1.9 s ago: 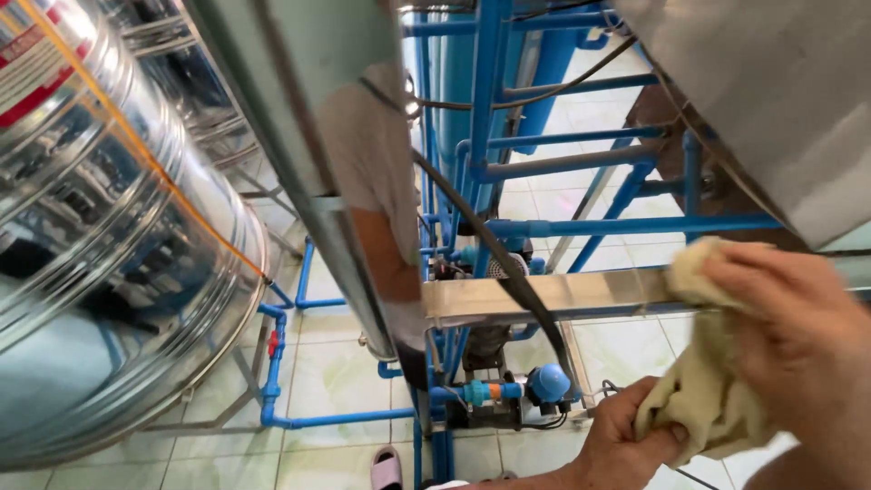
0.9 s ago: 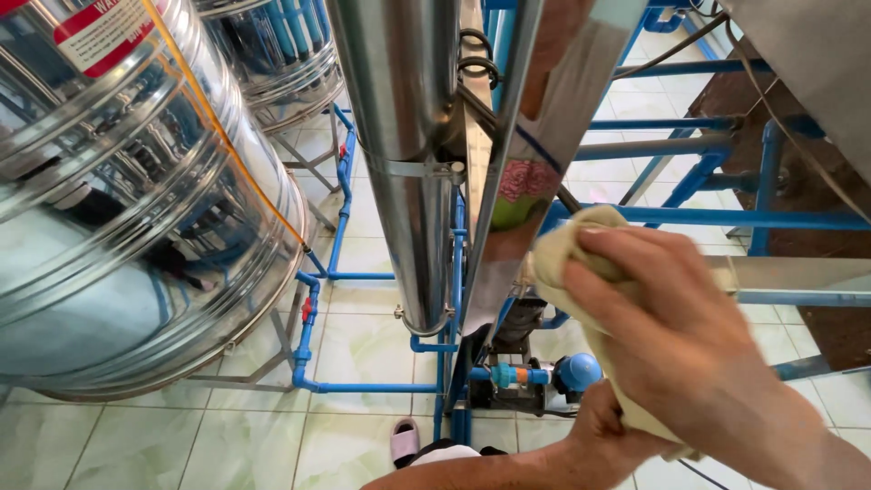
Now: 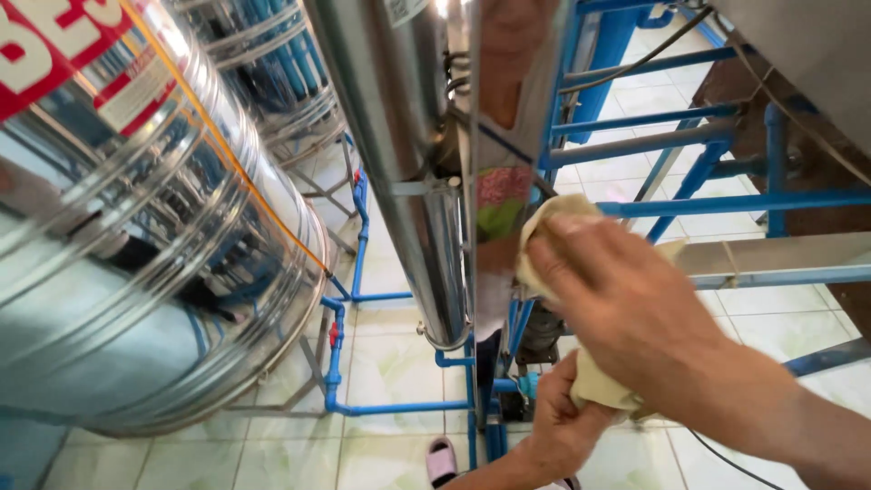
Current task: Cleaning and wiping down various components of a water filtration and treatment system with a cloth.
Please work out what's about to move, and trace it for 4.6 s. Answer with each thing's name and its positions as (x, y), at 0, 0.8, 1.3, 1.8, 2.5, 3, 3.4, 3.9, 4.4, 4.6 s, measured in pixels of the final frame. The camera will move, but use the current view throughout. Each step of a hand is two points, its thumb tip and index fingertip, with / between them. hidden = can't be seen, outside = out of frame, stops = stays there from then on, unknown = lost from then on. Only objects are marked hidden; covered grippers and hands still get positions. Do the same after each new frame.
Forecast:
pale yellow cloth: (561, 265) (448, 143) (436, 184) (463, 123) (531, 52) (518, 117) (477, 259) (470, 288) (586, 378) (789, 358)
left hand: (619, 401)/(622, 367) (417, 237)/(366, 205) (428, 212)/(386, 170) (424, 245)/(389, 182) (455, 224)/(414, 159) (463, 234)/(454, 192) (464, 304)/(452, 277) (455, 325)/(446, 304) (501, 388)/(506, 372) (655, 417)/(683, 378)
right hand: (576, 311)/(543, 258) (492, 115)/(566, 3) (470, 184)/(497, 100) (492, 93)/outside (557, 21)/outside (541, 98)/(594, 56) (491, 277)/(504, 256) (473, 301)/(473, 289) (649, 393)/(693, 382) (853, 318)/outside

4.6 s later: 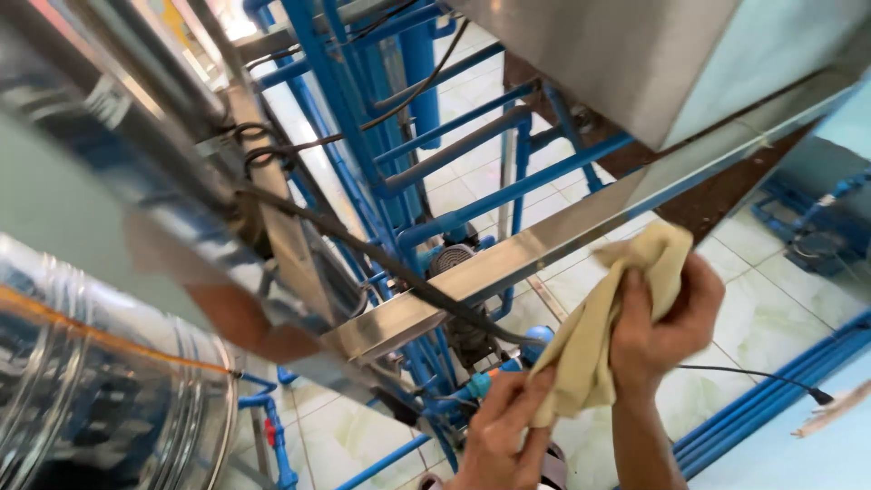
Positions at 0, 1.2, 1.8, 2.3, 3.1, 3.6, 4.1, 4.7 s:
pale yellow cloth: (606, 320) (759, 242) (722, 247) (712, 268) (753, 251) (859, 177) outside outside
left hand: (544, 416)/(545, 373) (728, 323)/(741, 311) (698, 309)/(709, 300) (686, 350)/(693, 335) outside unknown
right hand: (629, 269)/(668, 259) (807, 209)/(828, 190) (755, 224)/(771, 214) (743, 241)/(759, 222) (752, 228)/(759, 209) outside outside outside

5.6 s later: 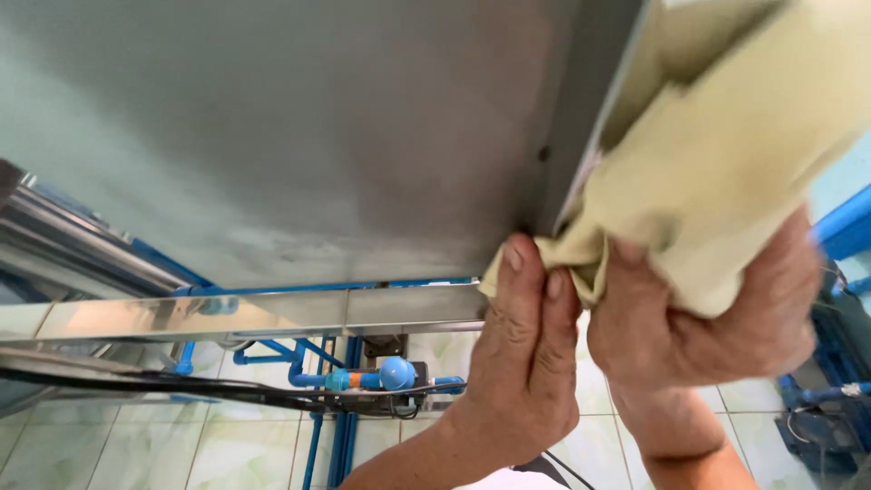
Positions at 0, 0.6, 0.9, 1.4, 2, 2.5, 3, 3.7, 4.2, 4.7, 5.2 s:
pale yellow cloth: (708, 170) (616, 351) (423, 294) (386, 289) (373, 350) (578, 412) (602, 463) (846, 489) (704, 304) (391, 389) (387, 381)
left hand: (566, 322)/(556, 271) (519, 429)/(539, 389) (460, 400)/(431, 374) (411, 395)/(401, 381) (440, 421)/(420, 387) (525, 462)/(526, 440) (598, 438)/(592, 422) outside/(727, 432) (642, 445)/(606, 378) outside (444, 466)/(404, 466)
right hand: (629, 246)/(650, 212) (610, 368)/(641, 350) (443, 391)/(415, 355) (372, 371)/(339, 316) (428, 433)/(384, 379) (625, 411)/(631, 346) outside/(610, 422) outside (684, 424)/(661, 418) (400, 478)/(369, 430) outside/(364, 453)

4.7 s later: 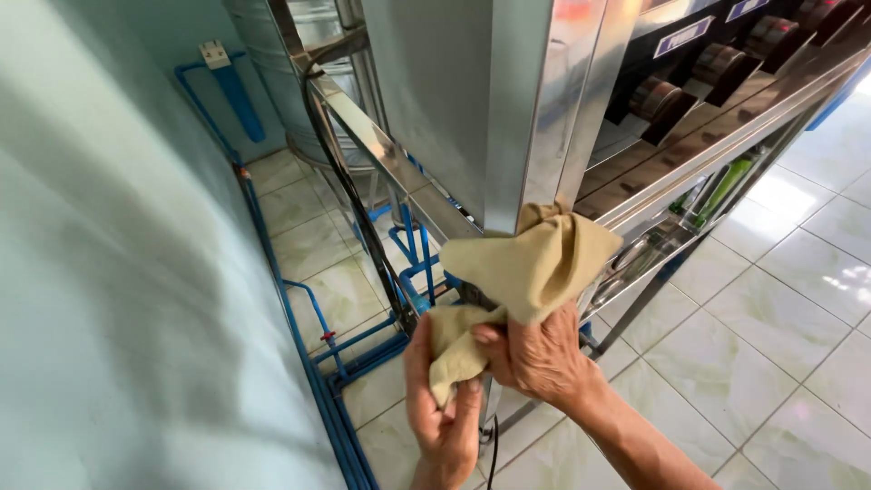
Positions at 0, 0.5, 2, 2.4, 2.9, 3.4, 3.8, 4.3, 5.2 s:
pale yellow cloth: (524, 279) (515, 290) (515, 376) (513, 385) (522, 355) (628, 443) (759, 459) (754, 370) (851, 111)
left hand: (465, 368)/(423, 319) (490, 381)/(475, 345) (474, 372)/(469, 359) (441, 381)/(433, 369) (489, 381)/(482, 368) (589, 453)/(581, 424) outside/(713, 439) (717, 336)/(725, 334) (840, 163)/(819, 163)
right hand: (484, 323)/(497, 279) (454, 347)/(468, 308) (502, 383)/(509, 369) (519, 373)/(517, 360) (511, 382)/(506, 363) (649, 462)/(640, 450) (766, 458)/(761, 440) (798, 397)/(820, 395) (865, 87)/(870, 67)

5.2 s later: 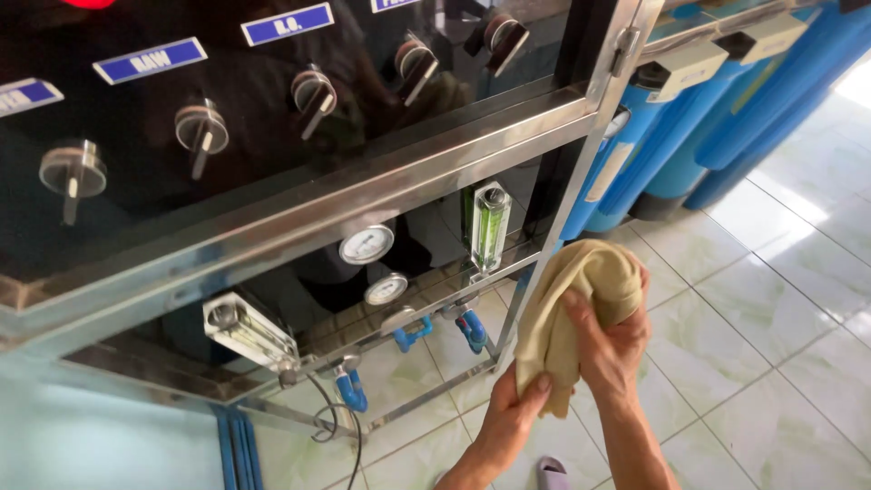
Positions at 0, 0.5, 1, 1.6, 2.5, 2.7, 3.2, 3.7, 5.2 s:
pale yellow cloth: (572, 310) (574, 80) (515, 64) (455, 121) (433, 232) (465, 261) (448, 227) (432, 234) (455, 281)
left hand: (547, 378)/(555, 355) (578, 186)/(559, 157) (538, 150)/(533, 131) (510, 188)/(515, 178) (481, 265)/(485, 255) (504, 294)/(508, 284) (478, 269)/(476, 256) (468, 293)/(468, 280) (487, 331)/(492, 327)
right hand: (564, 295)/(585, 261) (569, 66)/(578, 27) (529, 40)/(514, 7) (457, 110)/(446, 98) (435, 224)/(420, 217) (461, 250)/(446, 241) (445, 217)/(436, 208) (437, 217)/(427, 193) (457, 276)/(446, 263)

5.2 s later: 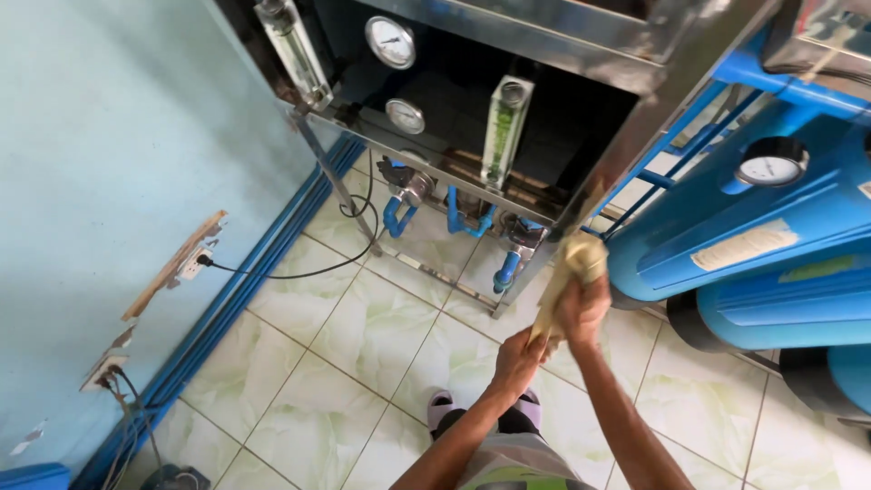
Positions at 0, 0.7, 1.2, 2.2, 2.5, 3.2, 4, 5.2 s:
pale yellow cloth: (569, 275) (563, 334) (595, 317) (580, 254) (529, 232) (432, 200) (591, 362) outside
left hand: (546, 334)/(553, 337) (541, 357)/(551, 359) (559, 337)/(565, 340) (523, 293)/(533, 287) (481, 275)/(489, 265) (436, 255)/(439, 253) (547, 381)/(550, 378) (804, 368)/(820, 370)
right hand: (575, 274)/(579, 256) (576, 315)/(585, 303) (609, 315)/(625, 299) (583, 240)/(602, 241) (534, 216)/(550, 211) (434, 196)/(446, 180) (626, 362)/(616, 348) outside

